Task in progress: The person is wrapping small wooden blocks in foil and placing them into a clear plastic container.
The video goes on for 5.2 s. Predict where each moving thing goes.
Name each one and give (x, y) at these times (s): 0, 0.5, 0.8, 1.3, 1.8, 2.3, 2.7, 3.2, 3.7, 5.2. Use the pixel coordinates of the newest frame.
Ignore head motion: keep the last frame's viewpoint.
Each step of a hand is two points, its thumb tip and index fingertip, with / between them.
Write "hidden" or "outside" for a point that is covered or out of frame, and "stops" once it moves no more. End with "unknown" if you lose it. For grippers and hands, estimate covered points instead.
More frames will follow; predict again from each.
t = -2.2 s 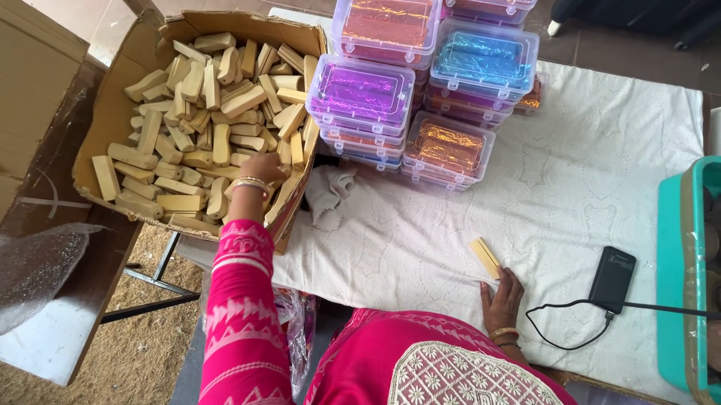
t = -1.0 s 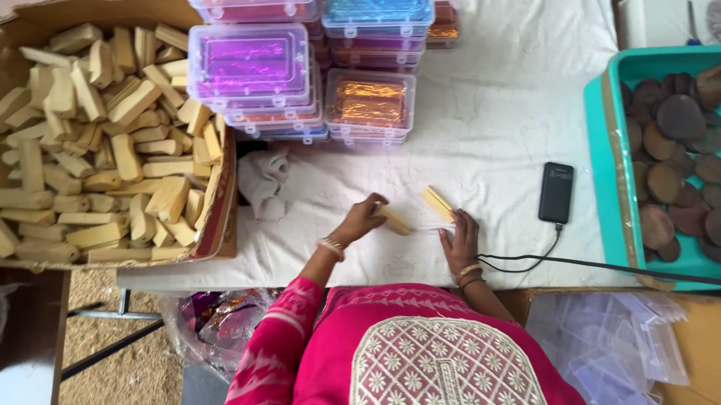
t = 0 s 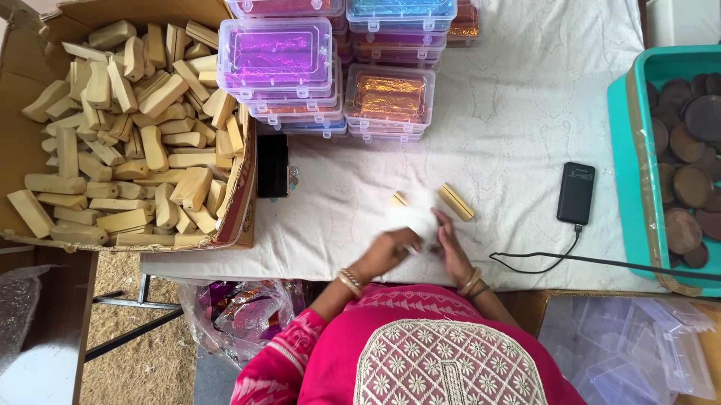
small wooden block: (401, 201) (401, 201) (402, 213) (401, 204) (424, 222) (424, 199) (407, 206) (412, 190) (406, 192) (411, 198)
small wooden block: (456, 201) (456, 201) (456, 201) (456, 201) (456, 201) (456, 201) (456, 201) (446, 196) (435, 208) (411, 187)
white wiping cloth: (413, 219) (459, 204) (446, 187) (466, 209) (426, 196) (418, 217) (450, 204) (447, 195) hidden (449, 224)
left hand: (413, 251)/(420, 247) (382, 233)/(389, 217) (385, 218)/(399, 196) (390, 211)/(389, 207) (409, 214)/(420, 219) (412, 212)/(412, 191) (398, 217)/(395, 210) (397, 191)/(396, 179) (427, 205)/(436, 188) (393, 205)/(380, 192)
right hand: (443, 230)/(437, 213) (460, 214)/(466, 201) (433, 206)/(436, 181) (462, 203)/(467, 201) (419, 197)/(416, 194) (421, 208)/(406, 201) (443, 206)/(443, 198) (436, 204)/(443, 190) (428, 222)/(438, 204) (435, 230)/(441, 215)

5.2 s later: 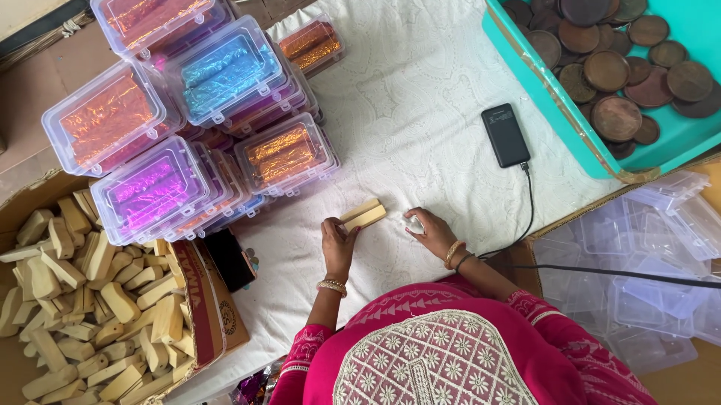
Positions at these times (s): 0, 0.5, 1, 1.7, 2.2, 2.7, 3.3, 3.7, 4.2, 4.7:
small wooden block: (365, 218) (374, 221) (392, 230) (389, 194) (397, 174) (401, 185) stops
small wooden block: (359, 209) (371, 214) (388, 224) (388, 188) (394, 162) (395, 173) stops
white wiping cloth: (413, 223) (423, 219) (397, 210) (394, 243) (420, 236) (415, 236) (427, 249) (427, 238) (421, 236) (421, 233)
left hand: (358, 229)/(341, 223) (373, 235)/(359, 218) (392, 241)/(378, 225) (388, 209)/(373, 193) (392, 189)/(375, 161) (368, 264)/(356, 243) (346, 354)/(333, 333) (289, 384)/(279, 380) (281, 383)/(278, 387) (284, 394)/(272, 394)
right hand: (409, 231)/(406, 215) (412, 212)/(412, 207) (392, 206)/(388, 210) (400, 232)/(394, 234) (415, 235)/(412, 232) (416, 233)/(414, 226) (425, 250)/(426, 243) (427, 241)/(427, 232) (420, 235)/(421, 225) (421, 231)/(422, 222)

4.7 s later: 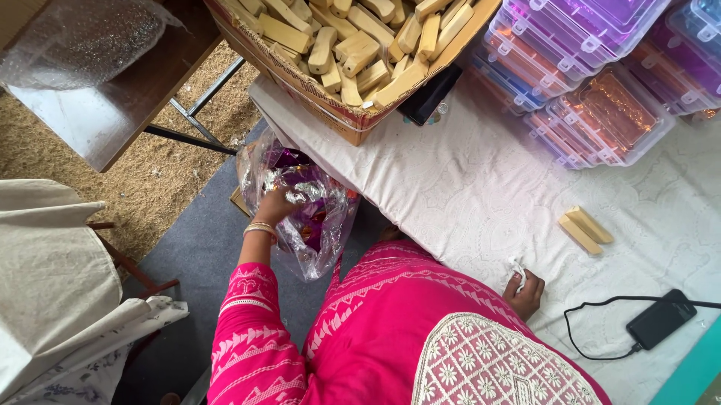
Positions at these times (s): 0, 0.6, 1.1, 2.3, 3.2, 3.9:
white wiping cloth: (516, 272) (516, 272) (518, 272) (512, 274) (543, 301) (505, 300)
purple and silver foil sheet: hidden (312, 217) (328, 206) (377, 210) (512, 266) (517, 251)
left hand: (298, 200)/(289, 188) (292, 200)/(291, 199) (326, 227)/(334, 219) (370, 202)/(379, 202) (507, 242)/(509, 247) (517, 258)/(516, 260)
right hand: (520, 272)/(526, 269) (520, 272)/(525, 269) (521, 272)/(526, 269) (516, 277)/(521, 267) (544, 291)/(548, 288) (532, 289)/(510, 290)

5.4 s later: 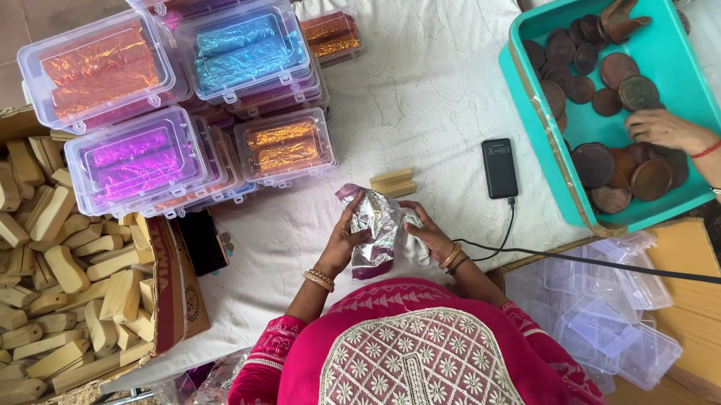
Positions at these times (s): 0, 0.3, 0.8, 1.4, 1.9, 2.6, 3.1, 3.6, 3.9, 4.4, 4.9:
small wooden block: (398, 189) (398, 189) (398, 189) (398, 189) (388, 193) (371, 213) (361, 221) (351, 223) (360, 221) (362, 220) (365, 219)
small wooden block: (392, 178) (392, 178) (392, 178) (392, 178) (387, 181) (371, 204) (359, 212) (350, 215) (358, 212) stops
white wiping cloth: (415, 240) (408, 257) (414, 250) (411, 221) (400, 191) (391, 209) (378, 213) (358, 201) (378, 199) (318, 203) (309, 199)
purple and silver foil sheet: (371, 230) (376, 226) (376, 215) (353, 219) (364, 215) stops
left hand: (367, 237)/(362, 193) (368, 237)/(362, 192) (373, 231)/(364, 186) (341, 237)/(340, 202) (342, 236)/(350, 205) (353, 237)/(358, 216) (356, 231)/(348, 206) (355, 230)/(350, 208) (357, 230)/(350, 208) (358, 226)/(351, 209) (342, 218)/(338, 193)
right hand: (405, 227)/(401, 205) (395, 242)/(396, 225) (402, 234)/(397, 220) (396, 222)/(408, 230) (398, 204)/(396, 172) (380, 219)/(382, 198) (375, 225)/(367, 202) (363, 218)/(362, 196) (387, 215)/(370, 199) (350, 208)/(345, 182) (377, 225)/(370, 200)

